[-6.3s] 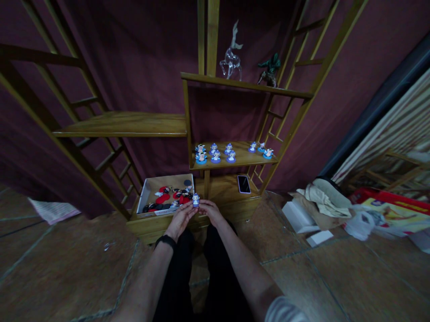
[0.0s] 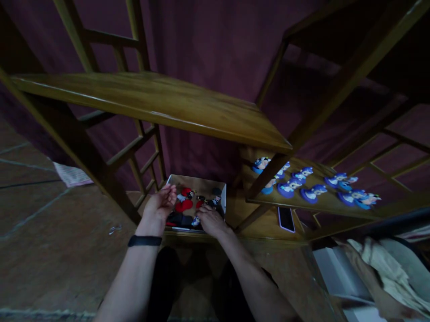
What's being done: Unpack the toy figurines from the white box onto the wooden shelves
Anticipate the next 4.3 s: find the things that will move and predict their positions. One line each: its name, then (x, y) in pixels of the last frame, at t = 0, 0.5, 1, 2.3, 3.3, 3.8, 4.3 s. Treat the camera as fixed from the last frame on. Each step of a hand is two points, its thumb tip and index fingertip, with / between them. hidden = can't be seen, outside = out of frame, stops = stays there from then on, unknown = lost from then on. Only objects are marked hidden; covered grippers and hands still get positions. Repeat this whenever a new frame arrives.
purple and white figurine on round base: (196, 221) (207, 202) (218, 204) (209, 197) (212, 199) (211, 199) (216, 196)
left hand: (171, 192)/(170, 186) (180, 193)/(180, 191) (186, 215)/(192, 213) (208, 198)/(206, 194) (208, 198)/(204, 196) (208, 197)/(204, 196) (211, 199)/(209, 194)
right hand: (202, 219)/(195, 219) (208, 206)/(208, 201) (217, 207)/(216, 201) (212, 198)/(212, 190) (214, 200)/(212, 192) (213, 201)/(211, 192) (216, 197)/(215, 192)

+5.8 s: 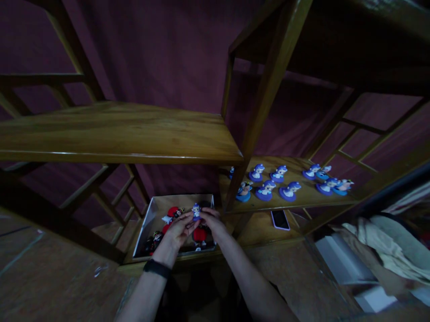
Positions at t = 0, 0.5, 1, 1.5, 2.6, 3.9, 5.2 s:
left hand: (193, 217)/(192, 213) (193, 216)/(192, 211) (191, 215)/(190, 212) (193, 214)/(191, 205) (192, 209)/(189, 202) (190, 212)/(191, 210) (199, 214)/(196, 209)
right hand: (199, 214)/(198, 211) (202, 213)/(202, 209) (198, 212)/(198, 211) (198, 213)/(197, 206) (206, 208)/(202, 206) (200, 211)/(199, 210) (203, 209)/(201, 207)

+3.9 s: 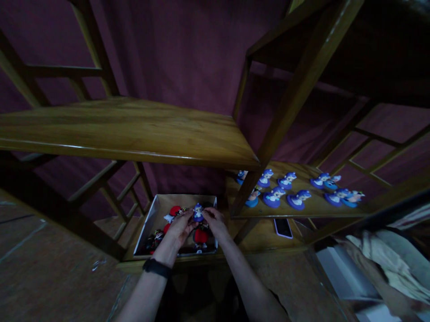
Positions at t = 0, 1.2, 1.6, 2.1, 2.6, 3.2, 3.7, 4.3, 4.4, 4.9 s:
left hand: (194, 212)/(194, 210) (203, 215)/(201, 210) (207, 215)/(204, 208) (206, 220)/(205, 210) (204, 215)/(203, 211) (196, 216)/(196, 211) (197, 214)/(194, 207) (200, 211)/(195, 202) (200, 211)/(196, 203) (200, 212)/(198, 208)

